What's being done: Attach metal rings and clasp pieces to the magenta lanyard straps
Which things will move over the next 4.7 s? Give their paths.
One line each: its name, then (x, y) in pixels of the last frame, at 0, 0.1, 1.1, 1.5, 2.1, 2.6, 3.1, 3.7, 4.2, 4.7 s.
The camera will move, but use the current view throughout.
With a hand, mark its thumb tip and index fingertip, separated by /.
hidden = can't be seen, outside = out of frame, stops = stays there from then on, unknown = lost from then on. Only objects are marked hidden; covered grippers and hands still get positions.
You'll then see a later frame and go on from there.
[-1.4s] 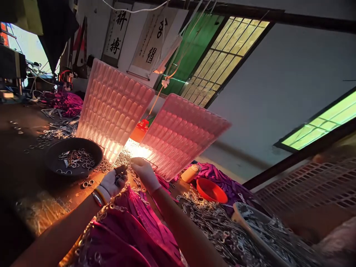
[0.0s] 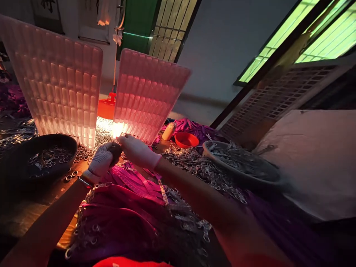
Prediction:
magenta lanyard strap with metal clasp: hidden hidden (161, 170) (152, 180) (153, 186) (154, 189) hidden hidden hidden hidden
small silver metal clasp piece: hidden hidden hidden hidden hidden hidden (193, 198) (163, 188) (155, 179) (169, 166)
small metal ring: (117, 142) (127, 144) hidden hidden hidden hidden hidden hidden hidden hidden
left hand: (122, 151)/(119, 151) (129, 148)/(125, 151) (159, 165)/(156, 167) (150, 174)/(150, 177) (151, 181)/(149, 187) (153, 184)/(152, 187) (157, 180)/(156, 184) (154, 188)/(161, 189) (154, 181)/(152, 184) (162, 161)/(163, 165)
right hand: (123, 145)/(120, 146) (129, 148)/(132, 152) (180, 175)/(174, 172) (155, 177)/(150, 172) (152, 186)/(152, 174) (154, 191)/(160, 190) (193, 200)/(190, 200) (170, 179)/(167, 174) (156, 176)/(151, 171) (172, 167)/(175, 174)

